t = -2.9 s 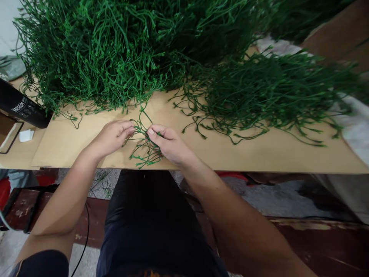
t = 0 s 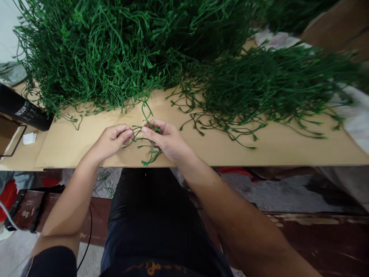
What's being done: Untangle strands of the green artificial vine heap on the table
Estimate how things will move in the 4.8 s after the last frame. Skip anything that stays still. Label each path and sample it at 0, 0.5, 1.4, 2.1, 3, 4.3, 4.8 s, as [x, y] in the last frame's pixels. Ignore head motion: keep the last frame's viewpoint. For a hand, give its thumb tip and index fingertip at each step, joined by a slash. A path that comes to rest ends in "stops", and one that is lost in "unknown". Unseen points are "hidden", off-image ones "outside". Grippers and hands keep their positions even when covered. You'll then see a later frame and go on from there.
small tangled green vine bunch: [145, 140] [141, 137] [132, 126] [133, 128] [127, 124] [129, 127] [123, 125]
left hand: [136, 132]/[131, 141] [125, 125]/[125, 123] [132, 123]/[127, 124] [136, 114]/[135, 120] [127, 107]/[126, 117] [129, 111]/[129, 116] [116, 105]/[117, 112]

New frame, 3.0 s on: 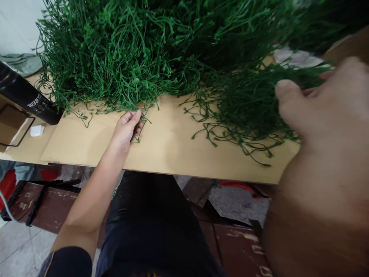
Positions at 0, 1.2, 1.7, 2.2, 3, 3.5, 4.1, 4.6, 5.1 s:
small tangled green vine bunch: [139, 125] [141, 128] [134, 126] [144, 124] [139, 122] [128, 123] [145, 122] [126, 121] [146, 121]
left hand: [141, 108]/[138, 117] [143, 112]/[142, 117] [129, 105]/[130, 112] [143, 108]/[146, 109] [135, 108]/[137, 111] [124, 103]/[128, 108] [141, 108]/[145, 108] [124, 106]/[127, 108] [142, 109]/[146, 110]

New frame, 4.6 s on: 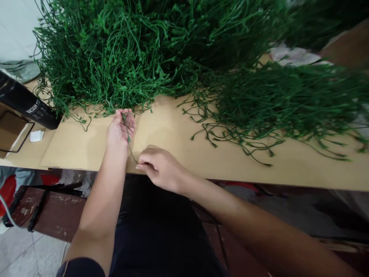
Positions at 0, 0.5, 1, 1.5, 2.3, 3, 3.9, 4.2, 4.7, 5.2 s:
small tangled green vine bunch: [125, 125] [145, 124] [146, 124] [148, 124] [151, 125] [138, 124] [147, 126] [142, 126] [142, 128] [140, 133]
left hand: [122, 110]/[126, 112] [140, 112]/[145, 112] [143, 114]/[147, 116] unknown

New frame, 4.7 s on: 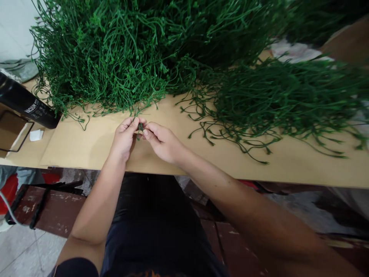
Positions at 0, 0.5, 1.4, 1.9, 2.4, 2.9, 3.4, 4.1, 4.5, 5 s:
small tangled green vine bunch: [140, 127] [137, 132] [142, 128] [140, 130] [138, 136] [134, 132] [132, 135] [134, 128] [140, 137] [130, 137]
left hand: [140, 118]/[142, 123] [140, 127]/[138, 123] [139, 115]/[143, 119] [137, 117]/[141, 118] [134, 118]/[134, 122] [135, 116]/[137, 119] [142, 124]/[140, 120] unknown
right hand: [143, 132]/[147, 138] [141, 137]/[144, 146] [152, 124]/[154, 129] [152, 132]/[153, 136] [142, 155]/[139, 162] [247, 86]/[235, 90] [140, 136]/[132, 127] [136, 141]/[130, 143] [147, 135]/[147, 136] [133, 168]/[145, 181]

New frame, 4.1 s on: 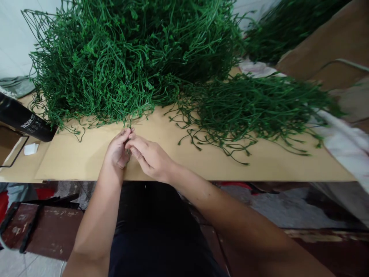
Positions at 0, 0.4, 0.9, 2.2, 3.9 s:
small tangled green vine bunch: [128, 138] [134, 147] [125, 147] [127, 143] hidden
right hand: [131, 151]/[125, 153] [141, 144]/[141, 146] [129, 177]/[141, 189] [119, 135]/[130, 140] [147, 127]/[149, 129]

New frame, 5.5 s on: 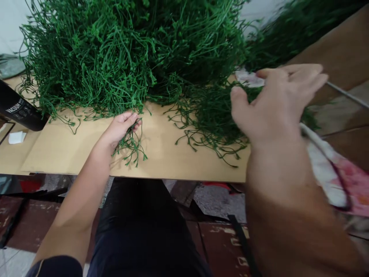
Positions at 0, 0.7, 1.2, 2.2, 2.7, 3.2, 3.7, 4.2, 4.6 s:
bushy tangled green vine bunch: [131, 143] [135, 139] [126, 137] [134, 140] [136, 141] [140, 141] [135, 141] stops
left hand: [140, 114]/[138, 121] [139, 118]/[141, 122] [124, 116]/[126, 121] [139, 109]/[136, 120] [138, 113]/[132, 121] [141, 111]/[137, 118] [140, 110]/[138, 118] [146, 122]/[140, 127] [140, 122]/[140, 125]
right hand: [221, 93]/[221, 93] [143, 126]/[156, 137] [191, 116]/[213, 142] [142, 122]/[141, 126] [133, 122]/[141, 123] [141, 124]/[144, 120] [140, 119]/[150, 127] [141, 116]/[149, 127] [141, 118]/[146, 129]

